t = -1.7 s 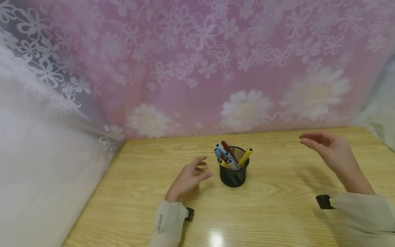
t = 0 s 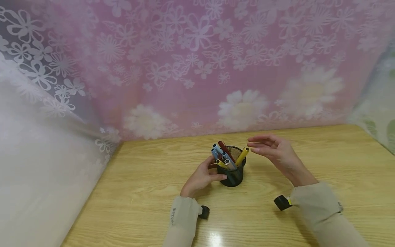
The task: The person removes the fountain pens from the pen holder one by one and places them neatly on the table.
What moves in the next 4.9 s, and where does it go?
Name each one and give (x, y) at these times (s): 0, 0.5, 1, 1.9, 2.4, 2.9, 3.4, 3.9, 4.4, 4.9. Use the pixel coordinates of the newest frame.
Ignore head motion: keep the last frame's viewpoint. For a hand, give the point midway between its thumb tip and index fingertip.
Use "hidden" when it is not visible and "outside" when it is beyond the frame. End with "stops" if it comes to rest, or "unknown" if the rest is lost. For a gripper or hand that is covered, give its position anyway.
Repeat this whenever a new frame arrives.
yellow fountain pen: (241, 158) (241, 158) (241, 157) (253, 135) (263, 135) (266, 146) (269, 157) (270, 167) (269, 170) (269, 171)
right hand: (257, 144) (248, 147) (245, 146) (264, 116) (271, 113) (272, 126) (271, 137) (271, 148) (268, 154) (270, 151)

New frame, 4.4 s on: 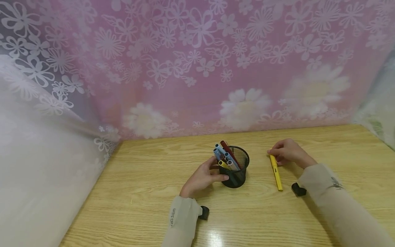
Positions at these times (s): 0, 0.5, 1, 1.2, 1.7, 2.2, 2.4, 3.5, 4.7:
right hand: (271, 154) (273, 151) (274, 142) (273, 141) (270, 137) (263, 139) (259, 141) (240, 151) (232, 160)

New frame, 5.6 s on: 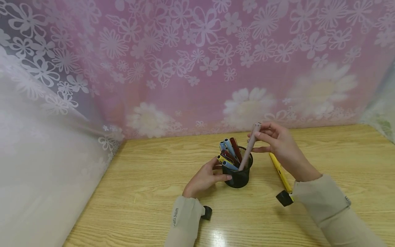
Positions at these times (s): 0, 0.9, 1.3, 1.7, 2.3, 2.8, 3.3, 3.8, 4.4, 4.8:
pale pink fountain pen: (249, 148) (269, 145) (279, 148) (287, 154) (293, 160) (293, 167) (292, 169) (287, 171) stops
right hand: (257, 132) (276, 128) (285, 131) (290, 135) (291, 143) (289, 150) (288, 153) (287, 156) (289, 146) (287, 143)

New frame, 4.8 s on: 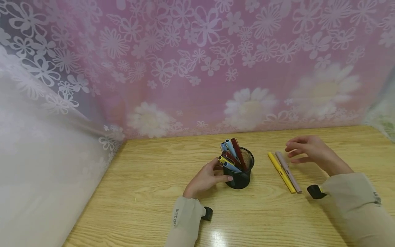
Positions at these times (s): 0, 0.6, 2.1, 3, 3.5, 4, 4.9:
dark red fountain pen: (239, 154) (239, 154) (239, 154) (240, 153) (243, 148) (248, 143) (262, 136)
right hand: (289, 144) (275, 139) (243, 137) (237, 141) (243, 132) (250, 125) (270, 118)

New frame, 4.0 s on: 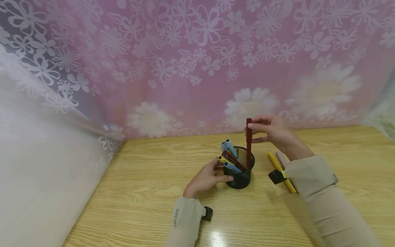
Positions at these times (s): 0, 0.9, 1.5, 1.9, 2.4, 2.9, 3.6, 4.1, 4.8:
dark red fountain pen: (249, 143) (262, 136) (274, 140) (282, 145) (291, 151) (300, 158) (300, 169) (293, 171) (293, 171)
right hand: (251, 125) (271, 118) (281, 122) (286, 127) (293, 133) (298, 139) (293, 152) (292, 156) (291, 145)

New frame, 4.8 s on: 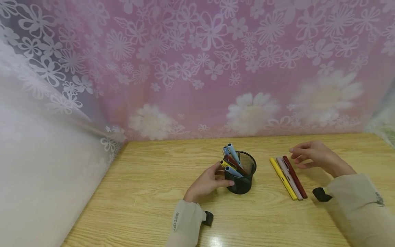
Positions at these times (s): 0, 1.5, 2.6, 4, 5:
light blue fountain pen: (235, 155) (235, 155) (235, 155) (234, 153) (250, 143)
right hand: (293, 150) (264, 141) (243, 139) (234, 144) (253, 125)

